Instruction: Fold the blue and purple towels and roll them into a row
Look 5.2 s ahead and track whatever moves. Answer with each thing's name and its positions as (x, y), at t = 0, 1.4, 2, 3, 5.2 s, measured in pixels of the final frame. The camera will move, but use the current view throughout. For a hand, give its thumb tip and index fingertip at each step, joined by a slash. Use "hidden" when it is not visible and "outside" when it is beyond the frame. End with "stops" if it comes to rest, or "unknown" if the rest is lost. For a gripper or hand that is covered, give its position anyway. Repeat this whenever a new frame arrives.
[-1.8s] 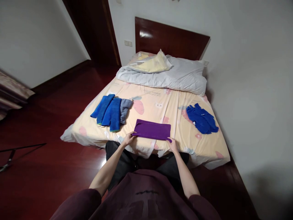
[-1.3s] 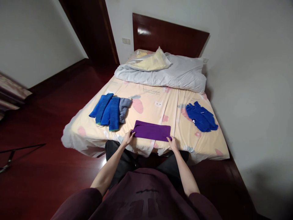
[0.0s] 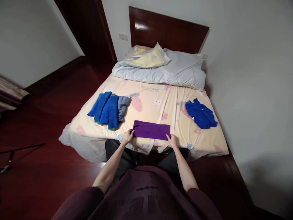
left hand: (134, 130)/(134, 132) (140, 132)/(144, 130) (139, 136)/(140, 133) (135, 128)/(133, 130) unknown
right hand: (167, 135)/(168, 136) (163, 135)/(160, 131) (164, 138)/(165, 135) (166, 133)/(168, 132) unknown

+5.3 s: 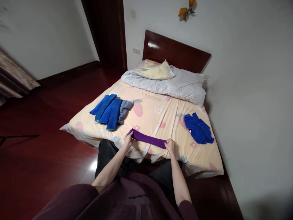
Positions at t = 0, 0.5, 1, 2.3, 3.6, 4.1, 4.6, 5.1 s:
purple towel: (149, 139) (153, 134) (153, 120) (126, 111) stops
left hand: (133, 130)/(134, 131) (149, 126)/(149, 122) (154, 136)/(151, 126) (127, 124)/(125, 120) (126, 121)/(118, 115) (134, 129)/(137, 125) (126, 130)/(127, 127) (123, 127)/(122, 126)
right hand: (164, 142)/(166, 141) (145, 132)/(146, 125) (148, 116)/(150, 116) (115, 103)/(120, 102) (117, 109)/(128, 101) (133, 118)/(138, 113) (193, 137)/(195, 135) (199, 141)/(200, 138)

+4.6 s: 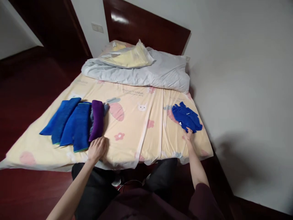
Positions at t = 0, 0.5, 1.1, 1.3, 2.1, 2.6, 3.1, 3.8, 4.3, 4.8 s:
blue towel: (187, 118) (188, 119) (195, 120) (195, 123) (143, 179) (127, 198) (104, 199) (121, 165) (138, 182) (154, 133)
left hand: (106, 143)/(107, 138) (101, 141)/(99, 138) (122, 139)/(123, 136) (133, 138)/(134, 134) (115, 169)/(123, 162) (69, 183)/(76, 173) outside/(4, 181) outside (25, 181)/(41, 173) (83, 115)/(90, 113)
right hand: (185, 130)/(186, 127) (190, 132)/(190, 128) (209, 112)/(205, 110) (211, 108)/(206, 106) (155, 180)/(155, 178) (161, 209)/(165, 207) (169, 219)/(167, 215) (201, 162)/(196, 159) (210, 164)/(207, 162) (205, 128)/(203, 126)

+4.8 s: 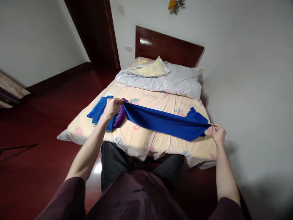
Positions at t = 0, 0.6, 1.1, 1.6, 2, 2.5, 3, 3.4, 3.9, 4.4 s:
blue towel: (166, 123) (159, 128) (158, 131) (158, 129) (158, 129) (158, 129) (158, 129) (158, 129) (159, 132) (156, 131)
left hand: (122, 102)/(125, 102) (123, 131)/(127, 131) (120, 137)/(122, 138) (146, 127)/(147, 123) (145, 132)/(147, 126) (145, 132)/(147, 126) (146, 132)/(147, 126) (134, 130)/(133, 125) (132, 118)/(133, 119) (147, 124)/(148, 120)
right hand: (212, 126)/(210, 125) (191, 143)/(189, 142) (191, 151)/(189, 149) (159, 129)/(158, 124) (148, 132)/(149, 127) (162, 135)/(163, 130) (181, 139)/(184, 135) stops

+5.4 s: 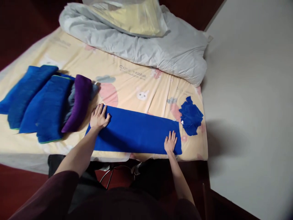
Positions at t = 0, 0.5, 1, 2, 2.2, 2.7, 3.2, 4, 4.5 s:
blue towel: (136, 131) (136, 131) (136, 131) (136, 131) (136, 131) (136, 131) (141, 136) (141, 132) (143, 134)
left hand: (110, 114)/(107, 105) (109, 115)/(107, 105) (105, 128)/(103, 118) (86, 157)/(82, 146) (85, 158)/(82, 146) (108, 146)/(113, 137) (144, 123)/(147, 120) (149, 114)/(149, 113) unknown
right hand: (168, 137)/(171, 131) (172, 124)/(176, 120) (175, 138)/(178, 133) (146, 162)/(146, 158) (138, 159)/(138, 157) (140, 152)/(137, 151) (137, 157)/(131, 165) (140, 151)/(137, 149) (142, 156)/(140, 152)

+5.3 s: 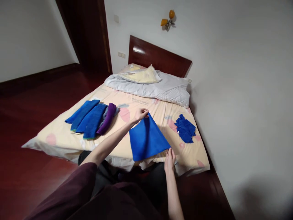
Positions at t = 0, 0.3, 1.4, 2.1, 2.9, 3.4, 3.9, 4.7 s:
blue towel: (147, 139) (153, 128) (141, 131) (143, 111) (138, 133) (138, 133) (136, 138) (136, 140)
left hand: (150, 111)/(149, 112) (144, 103)/(143, 104) (115, 109)/(114, 107) (123, 98)/(123, 96) (120, 143)/(120, 141) (119, 146)/(118, 144) (118, 148)/(116, 148) (130, 121)/(128, 122)
right hand: (170, 149)/(168, 149) (179, 133)/(177, 134) (174, 129)/(175, 126) (163, 114)/(166, 110) (150, 148)/(153, 147) (149, 150)/(153, 150) (149, 152)/(153, 153) (150, 127)/(152, 129)

